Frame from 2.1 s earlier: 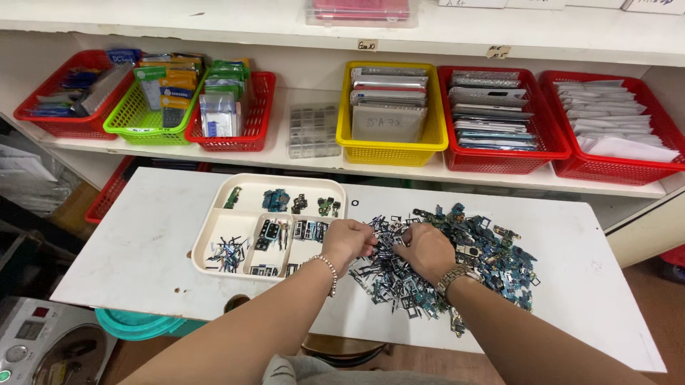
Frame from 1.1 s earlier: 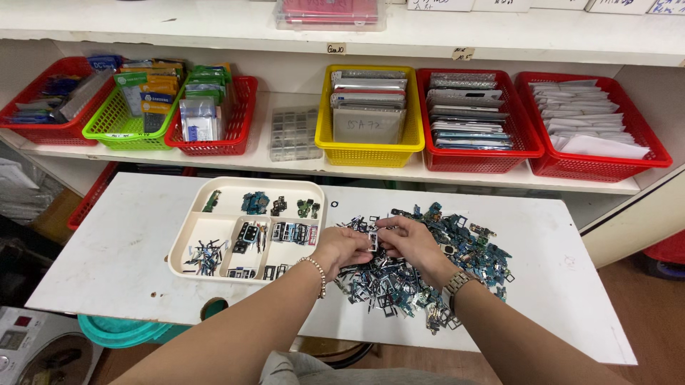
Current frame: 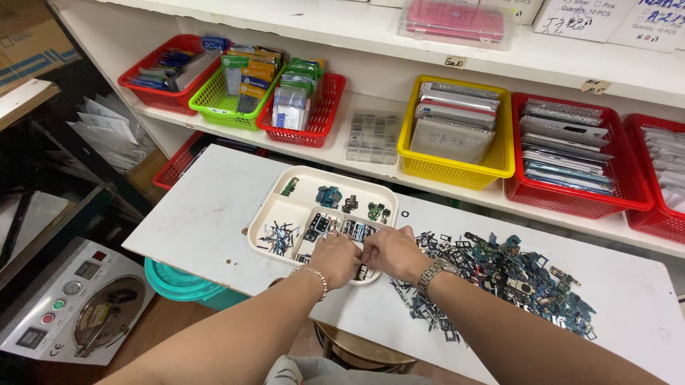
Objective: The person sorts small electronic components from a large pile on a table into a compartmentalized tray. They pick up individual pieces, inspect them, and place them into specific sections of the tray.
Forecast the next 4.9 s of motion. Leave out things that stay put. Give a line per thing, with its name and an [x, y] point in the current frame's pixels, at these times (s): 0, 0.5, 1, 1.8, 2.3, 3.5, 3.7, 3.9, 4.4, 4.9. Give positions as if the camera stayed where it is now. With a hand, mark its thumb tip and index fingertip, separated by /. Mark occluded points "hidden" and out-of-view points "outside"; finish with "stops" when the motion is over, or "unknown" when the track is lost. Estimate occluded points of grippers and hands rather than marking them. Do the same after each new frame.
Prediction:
red SIM tray: hidden hidden hidden [483, 277] [470, 283] [371, 265] [362, 270] stops
left hand: [354, 268]/[357, 264] [355, 263]/[362, 260] [437, 256]/[443, 256] [472, 266]/[468, 279] [464, 279]/[463, 282] [351, 248]/[356, 246] [341, 260]/[350, 257] [349, 261]/[355, 256] [401, 245]/[398, 244] [453, 268]/[454, 262]
right hand: [370, 267]/[371, 266] [370, 263]/[372, 262] [488, 258]/[483, 254] [496, 277]/[500, 273] [479, 284]/[481, 282] [375, 256]/[377, 255] [366, 265]/[367, 267] [373, 261]/[373, 263] [448, 262]/[451, 258] [473, 285]/[485, 280]

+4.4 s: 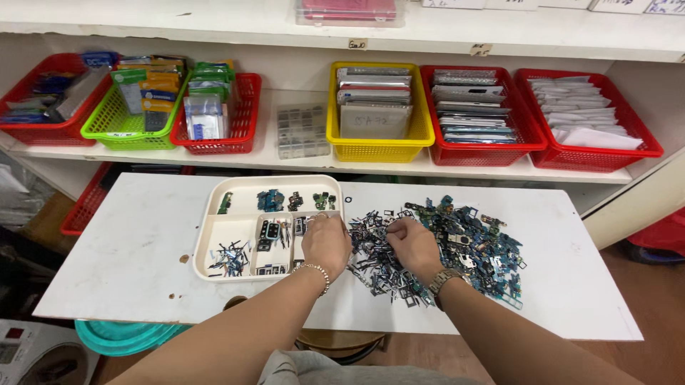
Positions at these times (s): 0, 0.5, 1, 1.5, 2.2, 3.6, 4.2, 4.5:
blue circuit board: hidden hidden hidden [381, 233] [355, 223] [294, 200] [274, 200] [275, 200]
left hand: [343, 232]/[341, 232] [395, 241]/[396, 235] [347, 245]/[330, 219] [349, 239]/[341, 222] [350, 234]/[351, 230] [278, 206]/[277, 209] [262, 209]/[268, 203] [267, 211]/[267, 203]
right hand: [390, 236]/[392, 232] [416, 251]/[425, 244] [407, 238]/[418, 237] [381, 232]/[381, 231] [364, 217]/[361, 224] [299, 205]/[306, 197] [280, 207]/[286, 198] [283, 204]/[287, 196]

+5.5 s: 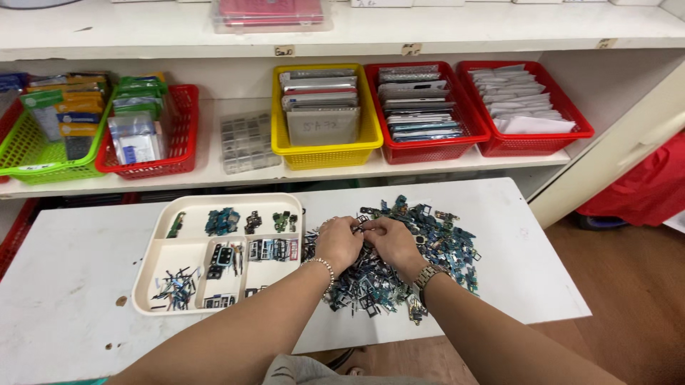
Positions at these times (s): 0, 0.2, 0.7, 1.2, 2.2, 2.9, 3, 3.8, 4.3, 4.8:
small green circuit board: hidden hidden [437, 231] [428, 231] [419, 209] [312, 215] [294, 214] [280, 223] stops
left hand: [359, 234]/[356, 226] [385, 232]/[386, 226] [425, 245]/[430, 231] [419, 246]/[424, 234] [411, 213]/[411, 210] [302, 226]/[304, 225] [276, 222]/[277, 224] [266, 236]/[268, 232] [331, 219]/[333, 217] [389, 241]/[390, 238]
right hand: [367, 235]/[365, 230] [411, 233]/[413, 228] [446, 239]/[448, 228] [432, 229]/[442, 234] [430, 200]/[422, 200] [317, 206]/[318, 209] [296, 203]/[298, 205] [292, 216]/[283, 217] [346, 218]/[344, 214] [420, 249]/[421, 234]

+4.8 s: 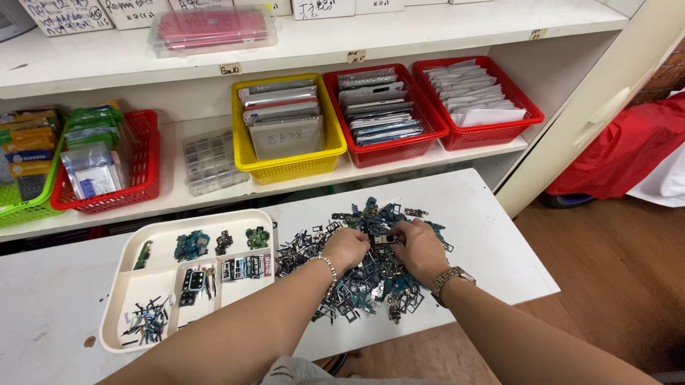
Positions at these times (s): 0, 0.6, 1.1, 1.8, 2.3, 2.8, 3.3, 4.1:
silver and black speaker module: [385, 240] [383, 236] [380, 224] [363, 223] [348, 230] [302, 243] [178, 251] [108, 249]
left hand: [367, 245]/[368, 242] [369, 247]/[369, 240] [367, 230]/[373, 224] [354, 218]/[357, 223] [344, 225]/[347, 218] [305, 233]/[310, 232] [205, 250]/[207, 249] [156, 257]/[150, 260]
right hand: [396, 249]/[395, 235] [390, 246]/[391, 233] [389, 235]/[392, 229] [379, 221]/[370, 224] [372, 219]/[365, 220] [333, 225]/[329, 225] [224, 231]/[220, 227] [172, 260]/[166, 255]

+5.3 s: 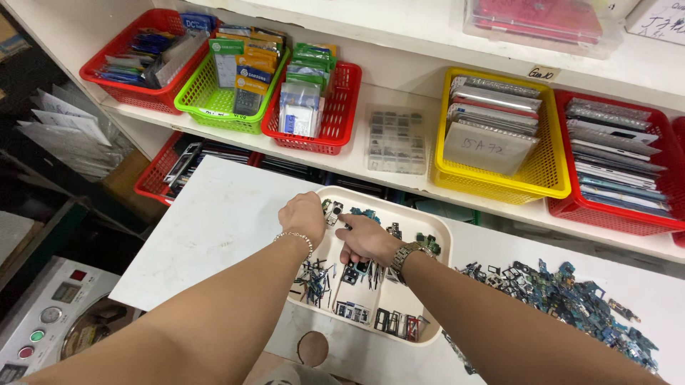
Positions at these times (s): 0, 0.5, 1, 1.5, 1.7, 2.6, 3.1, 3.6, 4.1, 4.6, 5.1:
silver and black speaker module: [335, 212] [333, 213] [320, 218] [315, 215] stops
long green circuit board: [325, 205] [323, 205] [311, 205] [321, 207] [319, 209] [400, 230] [418, 244] [427, 248] [422, 243] stops
left hand: [323, 225]/[314, 215] [322, 220]/[308, 215] [305, 209]/[305, 215] [315, 216]/[308, 217] [312, 220]/[304, 210] [380, 233]/[379, 235] [405, 248]/[402, 245] [417, 241]/[414, 238] [523, 282]/[518, 277] [550, 309]/[548, 301] [550, 311]/[547, 305]
right hand: [340, 233]/[341, 216] [341, 237]/[336, 217] [331, 241]/[323, 222] [325, 240]/[329, 218] [323, 245]/[327, 221] [403, 234]/[404, 237] [423, 252]/[428, 252] [443, 254]/[445, 263] [554, 303]/[548, 295] [576, 333]/[594, 320] [601, 324]/[595, 319]

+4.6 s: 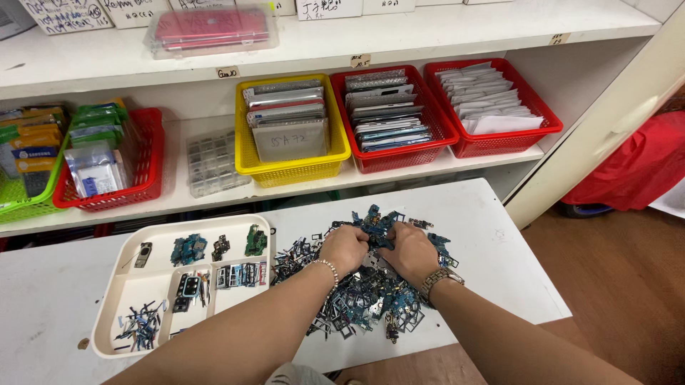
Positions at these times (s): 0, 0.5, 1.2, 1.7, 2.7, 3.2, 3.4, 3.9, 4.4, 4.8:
blue circuit board: hidden [379, 229] [382, 227] [321, 233] [190, 244] [189, 242] [181, 245] stops
left hand: [364, 244]/[366, 239] [365, 246]/[368, 242] [375, 231]/[377, 227] [315, 240]/[313, 236] [181, 247]/[177, 243] [186, 250]/[185, 248] [187, 247]/[184, 244] [281, 244]/[284, 243] [361, 259]/[359, 257] [350, 242]/[353, 245]
right hand: [381, 254]/[393, 238] [392, 239]/[391, 237] [394, 230]/[387, 228] [325, 239]/[327, 244] [197, 245]/[204, 244] [194, 247]/[206, 234] [192, 246]/[203, 239] [306, 247]/[306, 246] [381, 261]/[389, 253] [383, 249]/[386, 248]

